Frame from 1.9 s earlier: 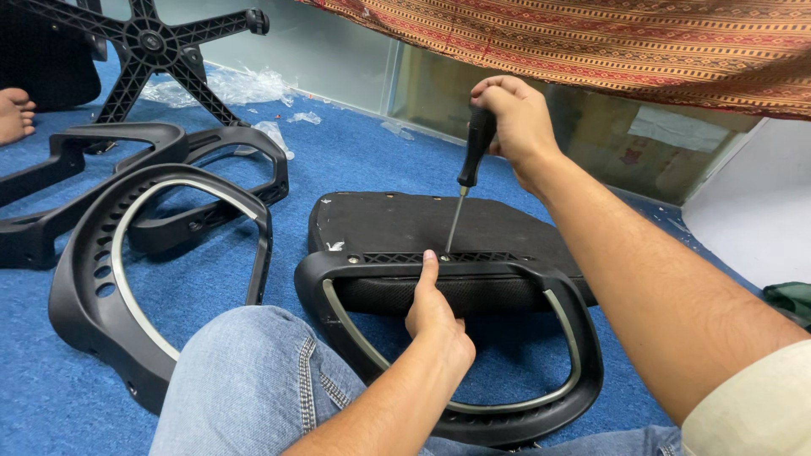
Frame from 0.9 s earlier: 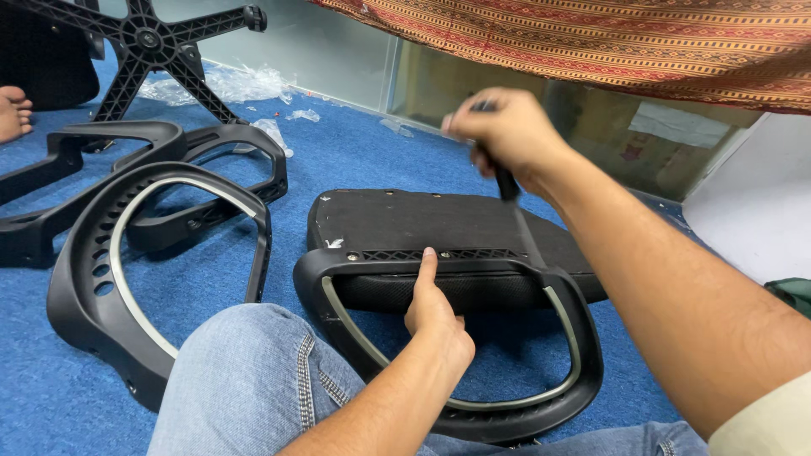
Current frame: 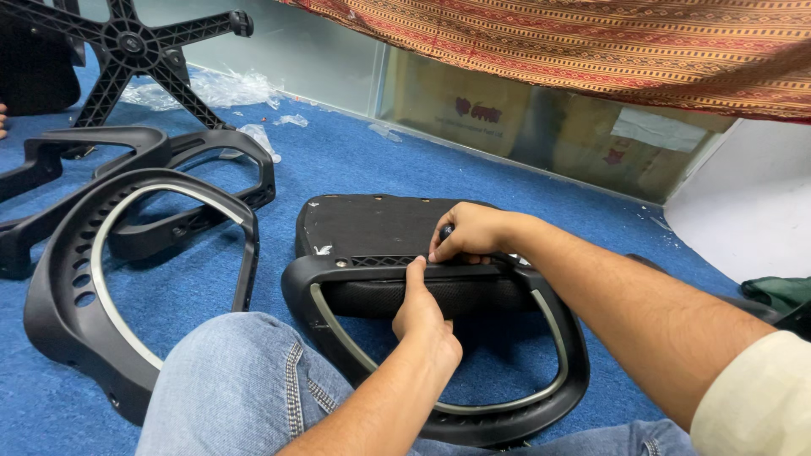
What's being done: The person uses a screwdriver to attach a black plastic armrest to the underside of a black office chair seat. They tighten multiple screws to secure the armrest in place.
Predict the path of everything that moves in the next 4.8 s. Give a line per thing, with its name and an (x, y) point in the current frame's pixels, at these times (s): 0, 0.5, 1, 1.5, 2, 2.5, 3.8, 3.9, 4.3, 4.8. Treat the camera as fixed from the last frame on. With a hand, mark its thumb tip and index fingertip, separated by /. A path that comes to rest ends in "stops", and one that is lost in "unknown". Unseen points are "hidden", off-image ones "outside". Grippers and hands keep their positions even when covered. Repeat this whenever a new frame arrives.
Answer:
black-handled screwdriver: (450, 234) (449, 232) (452, 233) (456, 230) (446, 233) (451, 231) (343, 230) (342, 232) (520, 252) (607, 296)
black chair seat cushion: (426, 241) (423, 240) (423, 239) (426, 235) (420, 238) (421, 238) (423, 241) (424, 240) (430, 237) (461, 243)
right hand: (435, 261)/(437, 259) (437, 259)/(442, 259) (443, 258)/(445, 257) (444, 256)/(444, 255) (437, 259)/(438, 258) (434, 258)/(443, 257) (345, 263)/(344, 257) (350, 261)/(345, 252) (496, 292)/(489, 227) (512, 310)/(505, 254)

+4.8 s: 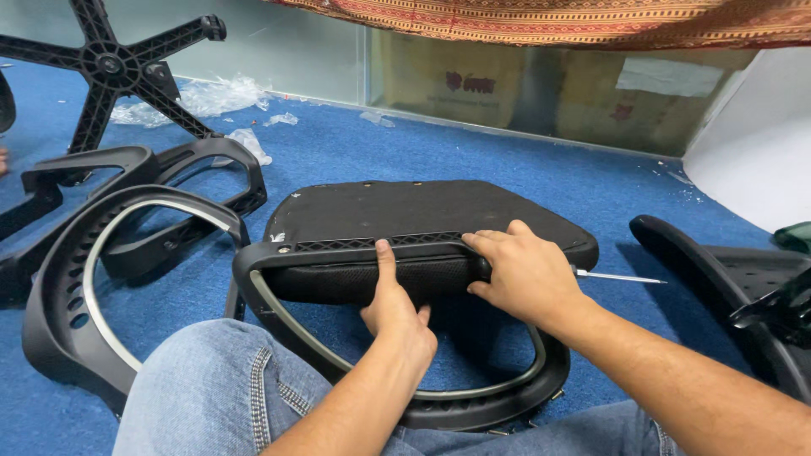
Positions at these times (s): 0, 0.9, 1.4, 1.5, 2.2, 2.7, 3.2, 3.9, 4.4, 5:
black-handled screwdriver: (573, 271) (509, 157) (482, 155) (481, 155) (471, 156) (463, 153) (456, 150) (456, 152) (469, 150) (459, 150)
black loop armrest with silver trim: (395, 253) (364, 263) (363, 262) (362, 261) stops
black chair seat cushion: (418, 228) (391, 232) (390, 229) (389, 229) stops
left hand: (383, 244)/(389, 275) (420, 241)/(429, 277) (422, 241)/(434, 276) (421, 239)/(436, 273) (424, 239)/(433, 277) (422, 239)/(431, 280) (424, 240)/(432, 284) (421, 238)/(429, 284) stops
right hand: (475, 294)/(465, 235) (516, 89)/(531, 93) (492, 91)/(492, 90) (492, 87)/(487, 91) (492, 67)/(474, 100) (469, 63)/(464, 90) (481, 41)/(450, 71) (482, 50)/(451, 65) (485, 61)/(472, 66) (471, 57)/(458, 68)

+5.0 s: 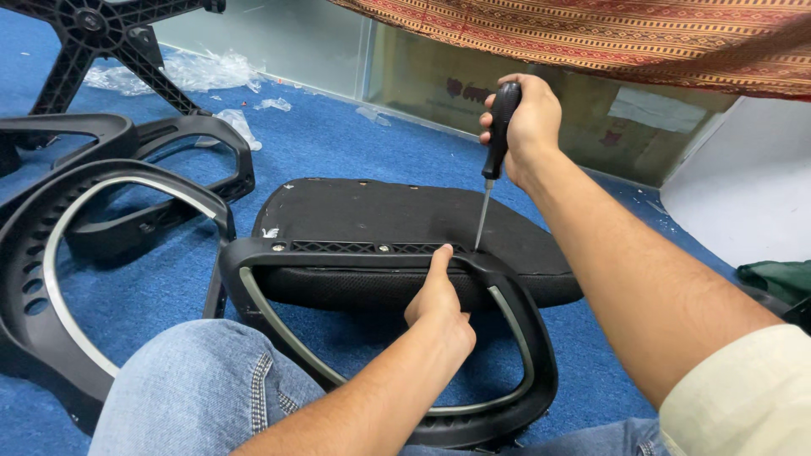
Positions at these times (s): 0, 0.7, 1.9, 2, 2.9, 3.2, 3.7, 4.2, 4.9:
black-handled screwdriver: (494, 163) (495, 164) (509, 170) (510, 170) (508, 166) (504, 163) (499, 165) stops
right hand: (517, 72)/(502, 83) (509, 81)/(509, 82) (516, 107)/(525, 102) (509, 111)/(524, 97) (521, 99)/(516, 90) (500, 102)/(511, 83) (497, 110)/(509, 86) (486, 107)/(496, 83) (497, 101)/(510, 75)

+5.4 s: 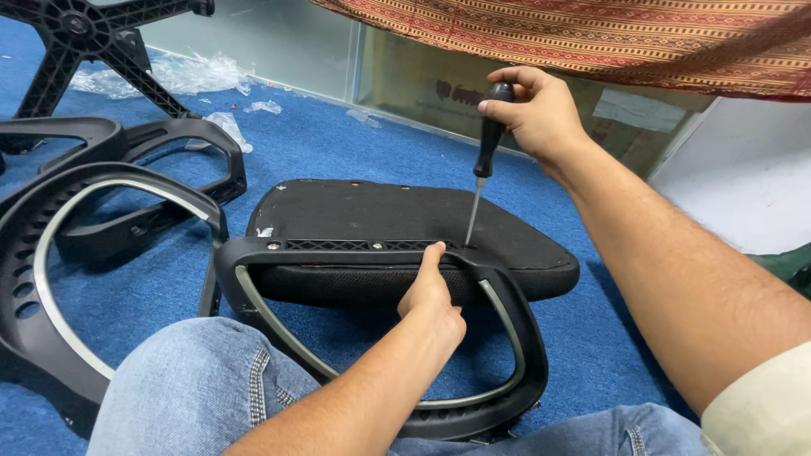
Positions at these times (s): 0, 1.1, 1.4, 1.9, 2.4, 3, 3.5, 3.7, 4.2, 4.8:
right hand: (483, 107)/(489, 79) (489, 107)/(498, 85) (507, 102)/(503, 88) (483, 100)/(476, 79) (471, 99)/(468, 76) (496, 93)/(486, 79) (499, 104)/(496, 81) (487, 105)/(498, 92) (491, 102)/(485, 82) (491, 99)/(496, 85)

